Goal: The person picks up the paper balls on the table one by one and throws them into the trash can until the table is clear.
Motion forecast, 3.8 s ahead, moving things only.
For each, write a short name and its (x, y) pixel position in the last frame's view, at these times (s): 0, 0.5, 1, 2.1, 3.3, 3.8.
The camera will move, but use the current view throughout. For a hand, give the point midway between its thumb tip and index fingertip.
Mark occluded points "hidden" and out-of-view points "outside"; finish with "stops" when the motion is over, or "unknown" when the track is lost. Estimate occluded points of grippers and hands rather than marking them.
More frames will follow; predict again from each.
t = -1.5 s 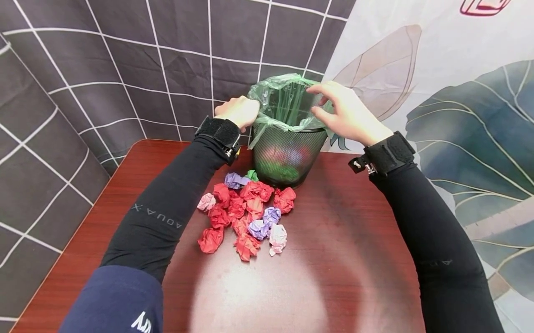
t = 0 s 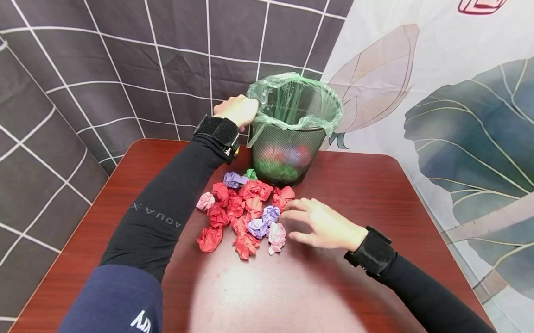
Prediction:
pink paper ball: (277, 237) (277, 240) (278, 242) (282, 232) (301, 149) (309, 109)
right hand: (288, 227) (277, 243) (277, 242) (287, 231) (307, 149) (314, 108)

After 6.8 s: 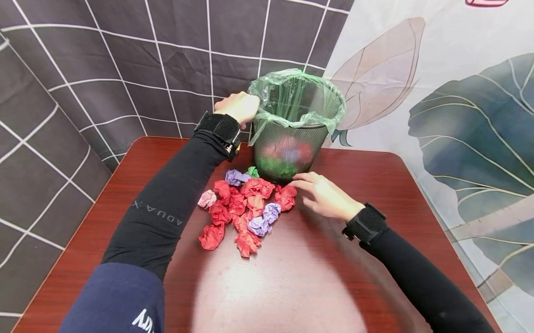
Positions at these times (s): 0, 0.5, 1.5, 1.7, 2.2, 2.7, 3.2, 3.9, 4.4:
red paper ball: (289, 191) (285, 192) (294, 191) (296, 188) (300, 179) (308, 155) (314, 121) (303, 88) hidden
right hand: (300, 192) (294, 195) (299, 195) (302, 193) (307, 183) (313, 160) (322, 126) (308, 84) (305, 91)

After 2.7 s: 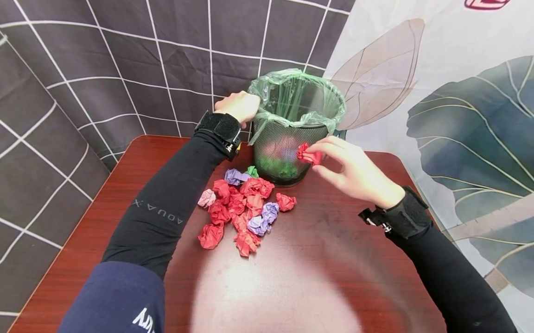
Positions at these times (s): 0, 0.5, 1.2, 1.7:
red paper ball: (309, 154) (315, 121) (304, 88) hidden
right hand: (314, 160) (323, 126) (309, 84) (305, 91)

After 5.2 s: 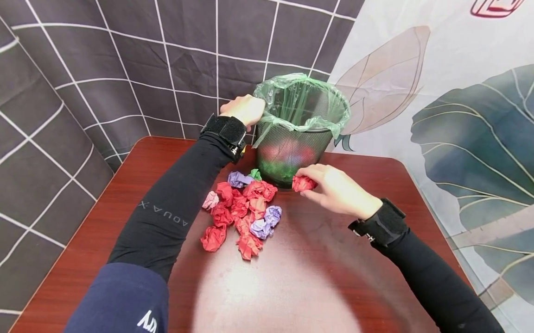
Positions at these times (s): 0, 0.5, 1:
red paper ball: (303, 183) (317, 143) (320, 101)
right hand: (303, 185) (315, 145) (318, 100)

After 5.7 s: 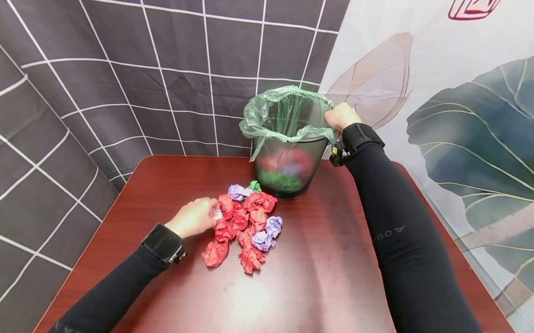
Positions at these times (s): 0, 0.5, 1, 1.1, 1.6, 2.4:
pink paper ball: (215, 212) (216, 198) (234, 161) (238, 153) (261, 110) hidden
left hand: (221, 217) (223, 203) (242, 162) (247, 155) (269, 112) (288, 104)

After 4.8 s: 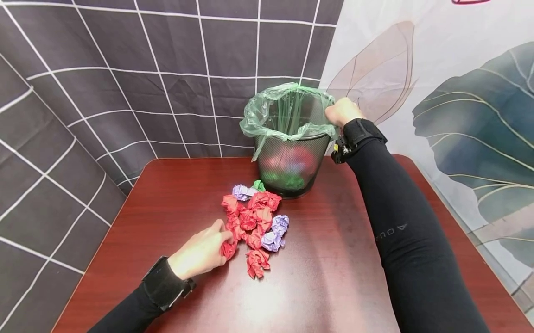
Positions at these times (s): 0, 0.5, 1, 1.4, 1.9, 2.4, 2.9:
red paper ball: (228, 247) (227, 226) (244, 170) (265, 131) (276, 102) (284, 98) hidden
left hand: (232, 254) (231, 226) (251, 172) (274, 133) (283, 101) (287, 98) (284, 106)

